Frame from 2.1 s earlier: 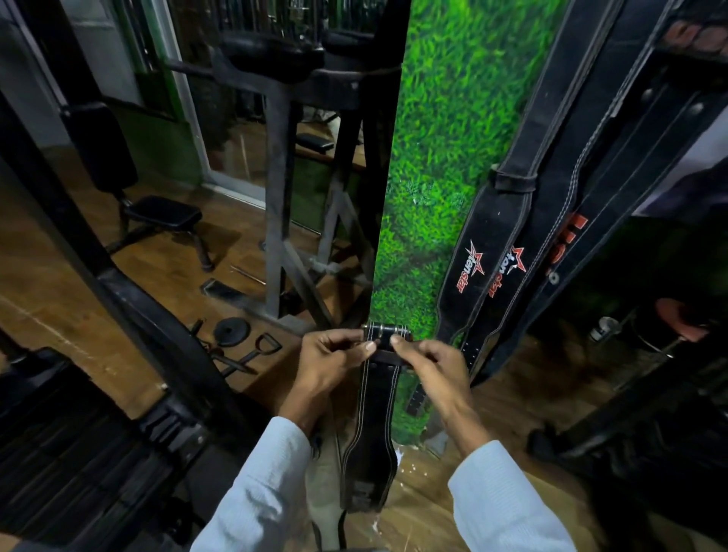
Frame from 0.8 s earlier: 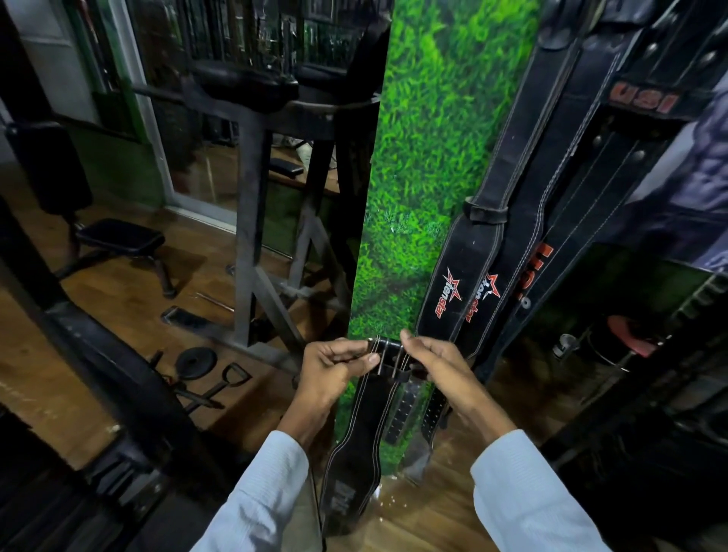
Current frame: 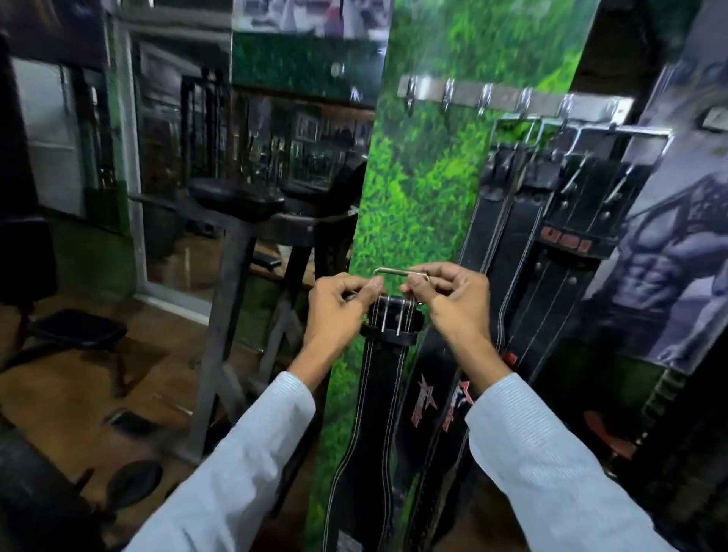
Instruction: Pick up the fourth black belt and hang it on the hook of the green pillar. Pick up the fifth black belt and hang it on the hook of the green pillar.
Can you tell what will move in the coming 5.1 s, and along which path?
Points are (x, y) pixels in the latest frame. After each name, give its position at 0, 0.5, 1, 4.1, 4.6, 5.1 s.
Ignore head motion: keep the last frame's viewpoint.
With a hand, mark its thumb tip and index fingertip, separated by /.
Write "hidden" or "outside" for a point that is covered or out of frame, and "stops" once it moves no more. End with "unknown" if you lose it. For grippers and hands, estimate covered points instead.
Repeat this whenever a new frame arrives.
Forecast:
black Iron Blast lifting belt: (358, 506) (393, 348) (400, 310) hidden hidden hidden
left hand: (379, 279)/(382, 293) (439, 110)/(419, 130) (430, 111)/(414, 114) outside unknown
right hand: (409, 279)/(410, 275) (470, 113)/(479, 100) (472, 120)/(464, 115) outside outside outside

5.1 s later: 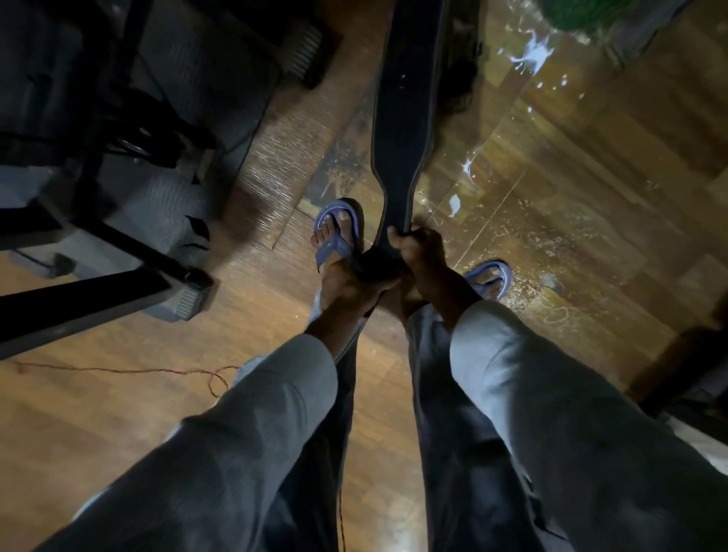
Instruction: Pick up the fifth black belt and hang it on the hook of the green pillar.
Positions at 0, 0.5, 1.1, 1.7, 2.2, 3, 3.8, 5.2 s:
black USI Universal lifting belt: (407, 80) (419, 7) hidden hidden hidden hidden hidden hidden
right hand: (395, 228)/(398, 235) (385, 207)/(380, 210) unknown

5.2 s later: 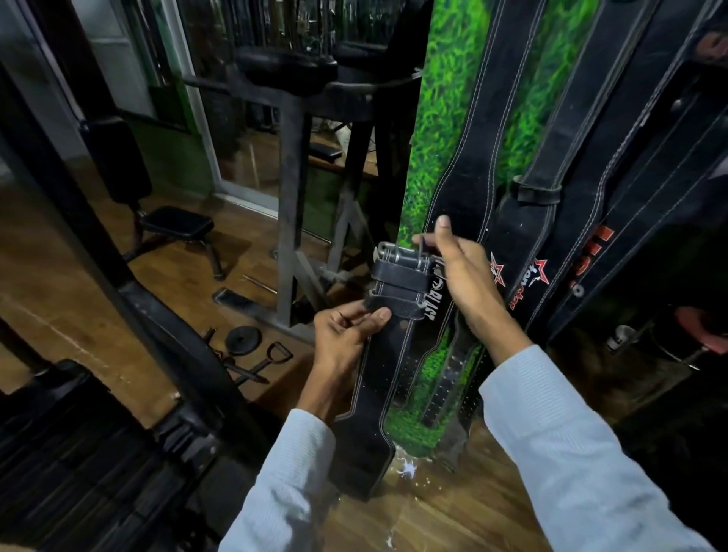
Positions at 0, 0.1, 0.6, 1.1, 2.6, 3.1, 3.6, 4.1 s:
black USI Universal lifting belt: (362, 455) (360, 453) (360, 444) (343, 398) (420, 190) (430, 184) (409, 239) (385, 281)
left hand: (387, 315)/(388, 308) (384, 310)/(382, 304) (387, 308)/(389, 298) (357, 259)/(357, 240) outside outside (457, 4)/(453, 36) (428, 148)/(429, 140)
right hand: (442, 218)/(415, 252) (471, 216)/(428, 246) (439, 197)/(407, 220) (408, 181)/(398, 192) outside outside (432, 100)/(436, 94) (413, 185)/(414, 168)

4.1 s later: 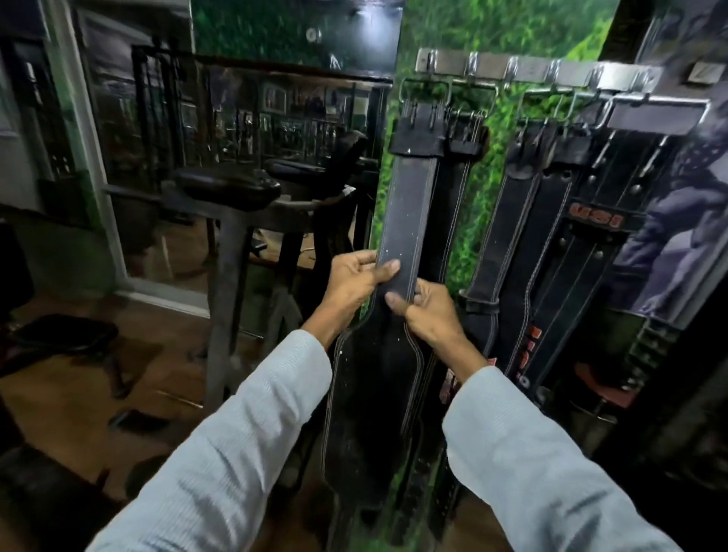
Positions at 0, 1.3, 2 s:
black USI Universal lifting belt: (370, 410) outside outside
left hand: (394, 278)/(394, 271) outside outside
right hand: (385, 311)/(385, 297) outside outside

